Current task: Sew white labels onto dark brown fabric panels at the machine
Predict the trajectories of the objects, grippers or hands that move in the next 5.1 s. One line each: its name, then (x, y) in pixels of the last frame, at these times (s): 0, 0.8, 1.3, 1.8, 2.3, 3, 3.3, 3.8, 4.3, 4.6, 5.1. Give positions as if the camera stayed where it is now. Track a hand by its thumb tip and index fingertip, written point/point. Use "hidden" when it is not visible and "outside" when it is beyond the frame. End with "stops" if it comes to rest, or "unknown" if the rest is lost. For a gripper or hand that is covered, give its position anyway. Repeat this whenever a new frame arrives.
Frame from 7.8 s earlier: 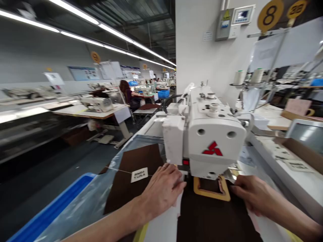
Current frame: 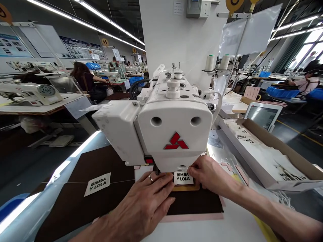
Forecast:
dark brown fabric panel: (186, 195) (185, 197) (186, 198) (180, 200) (181, 202) (180, 201) (178, 202) stops
left hand: (170, 198)/(177, 184) (166, 196)/(174, 184) (166, 197)/(174, 187) (174, 202)/(181, 184) (174, 199)/(181, 184) (166, 199)/(177, 186) (157, 204)/(168, 190) stops
right hand: (192, 171)/(197, 177) (192, 171)/(195, 177) (193, 171)/(196, 176) (184, 200)/(180, 187) (183, 211)/(178, 188) (184, 214)/(177, 186) (184, 215)/(179, 187) (185, 214)/(179, 188) (183, 214)/(177, 185) (183, 215)/(177, 185) (186, 219)/(180, 188)

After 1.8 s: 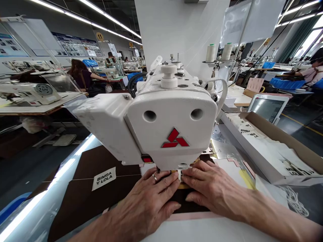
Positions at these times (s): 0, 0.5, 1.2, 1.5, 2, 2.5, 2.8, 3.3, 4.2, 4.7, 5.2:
dark brown fabric panel: (182, 195) (183, 197) (183, 196) (180, 197) (180, 197) (179, 197) (179, 196) (179, 196) (179, 196) (178, 192) (177, 183)
left hand: (176, 200)/(182, 181) (175, 196)/(182, 181) (167, 197)/(178, 183) (159, 201)/(169, 187) (157, 200)/(167, 187) (158, 201)/(167, 188) (159, 200)/(168, 187) (158, 200)/(167, 188) (158, 200)/(168, 187) (159, 196)/(168, 184) (160, 185)/(169, 175)
right hand: (186, 198)/(182, 184) (185, 209)/(180, 185) (186, 212)/(178, 183) (186, 213)/(180, 184) (187, 212)/(181, 185) (185, 212)/(179, 182) (185, 213)/(178, 182) (188, 217)/(182, 185) (186, 214)/(181, 184) (186, 211)/(180, 182) (185, 194)/(180, 174)

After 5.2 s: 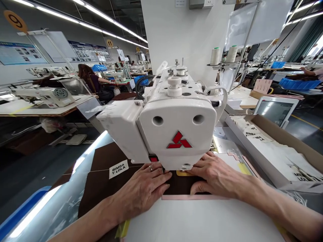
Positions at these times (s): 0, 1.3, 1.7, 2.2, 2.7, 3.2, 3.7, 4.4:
dark brown fabric panel: (181, 184) (171, 199) (172, 197) (172, 197) (178, 196) (179, 196) (183, 195) (182, 193)
left hand: (165, 184)/(173, 175) (153, 193)/(162, 185) (164, 190)/(169, 183) (160, 197)/(169, 192) (174, 194)/(181, 182) stops
right hand: (188, 193)/(183, 174) (187, 224)/(178, 189) (183, 226)/(177, 188) (183, 223)/(177, 189) (182, 221)/(180, 191) (183, 217)/(182, 192) (216, 222)/(208, 201) (217, 213)/(208, 196)

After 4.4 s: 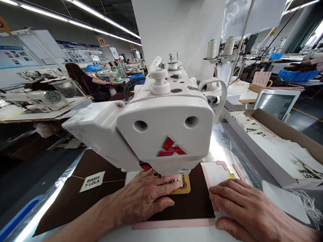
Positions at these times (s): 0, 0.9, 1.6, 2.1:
dark brown fabric panel: (182, 198) (183, 191) (182, 188) (194, 206)
white BIMBA Y LOLA label: (174, 180) (177, 177) (178, 174) (113, 178)
left hand: (171, 201)/(182, 185) (171, 191)/(180, 176) (169, 188)/(178, 172) (155, 195)/(161, 174)
right hand: (219, 222)/(209, 201) (222, 220)/(214, 201) (224, 219)/(218, 203) (233, 211)/(225, 196)

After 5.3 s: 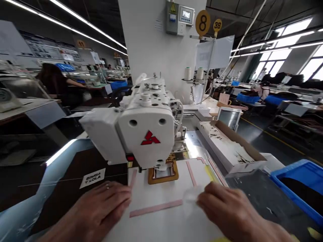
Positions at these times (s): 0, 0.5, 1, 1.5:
translucent white backing sheet: (193, 198) (161, 195) (161, 188) (157, 180)
left hand: (125, 207)/(133, 202) (154, 241)/(158, 195) (156, 233)/(160, 191) (153, 239)/(160, 188)
right hand: (206, 202)/(202, 207) (166, 208)/(165, 194) (166, 215)/(168, 187) (154, 223)/(156, 176)

